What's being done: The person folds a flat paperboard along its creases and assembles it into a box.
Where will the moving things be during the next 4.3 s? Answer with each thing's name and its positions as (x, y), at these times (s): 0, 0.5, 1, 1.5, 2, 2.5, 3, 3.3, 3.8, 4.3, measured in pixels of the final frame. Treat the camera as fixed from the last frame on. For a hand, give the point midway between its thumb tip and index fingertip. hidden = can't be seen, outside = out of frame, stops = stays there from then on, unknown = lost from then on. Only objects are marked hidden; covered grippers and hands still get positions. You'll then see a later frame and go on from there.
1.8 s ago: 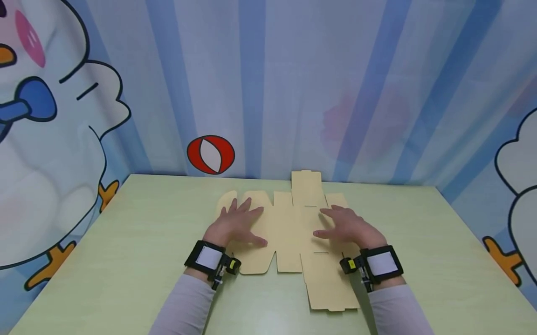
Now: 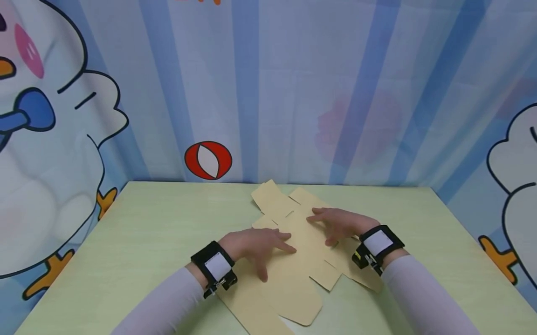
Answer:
tan die-cut paperboard box blank: (295, 253) (299, 251) (305, 248) (302, 242) (298, 238) stops
left hand: (281, 259) (289, 260) (299, 252) (285, 255) (285, 249) (267, 201) (259, 204) (260, 203) (258, 194) (257, 187)
right hand: (313, 227) (315, 226) (310, 233) (310, 229) (302, 239) stops

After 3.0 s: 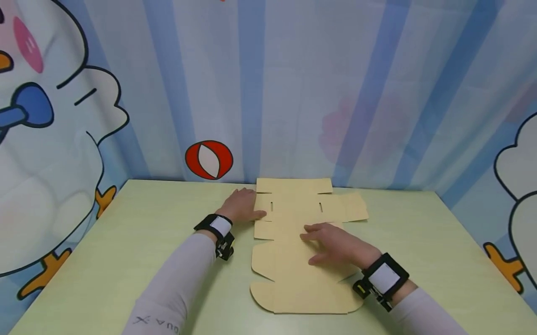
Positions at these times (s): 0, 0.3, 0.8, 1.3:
left hand: (260, 205) (261, 204) (259, 195) (258, 188)

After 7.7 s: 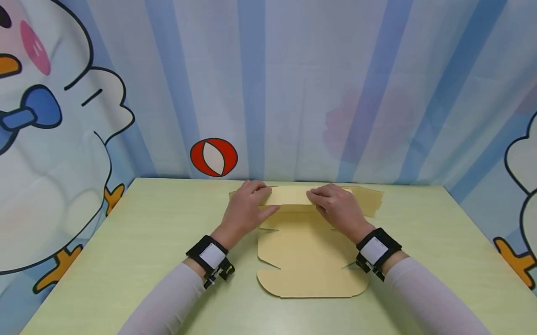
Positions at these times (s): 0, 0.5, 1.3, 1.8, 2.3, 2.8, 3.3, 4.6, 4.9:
left hand: (275, 198) (275, 200) (280, 200) (285, 201) (286, 199) (288, 198) (287, 199) (263, 211) (264, 211)

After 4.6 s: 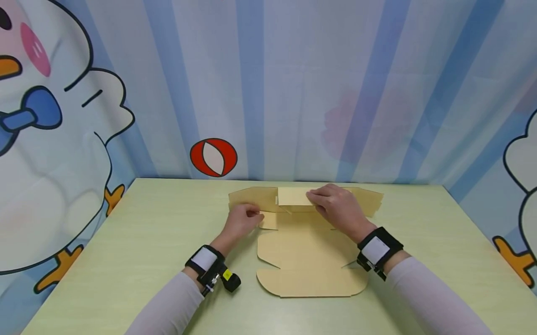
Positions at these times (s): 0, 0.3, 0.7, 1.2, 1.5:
left hand: (263, 211) (264, 211) (267, 209) (277, 209) (282, 212)

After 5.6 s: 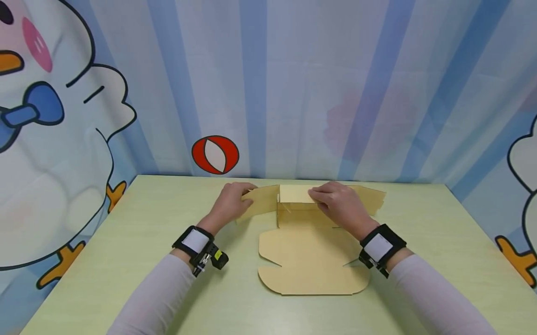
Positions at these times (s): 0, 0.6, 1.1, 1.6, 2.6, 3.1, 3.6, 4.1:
left hand: (257, 192) (259, 202) (264, 206) (269, 204) (271, 203) (275, 205) (283, 207) (283, 206)

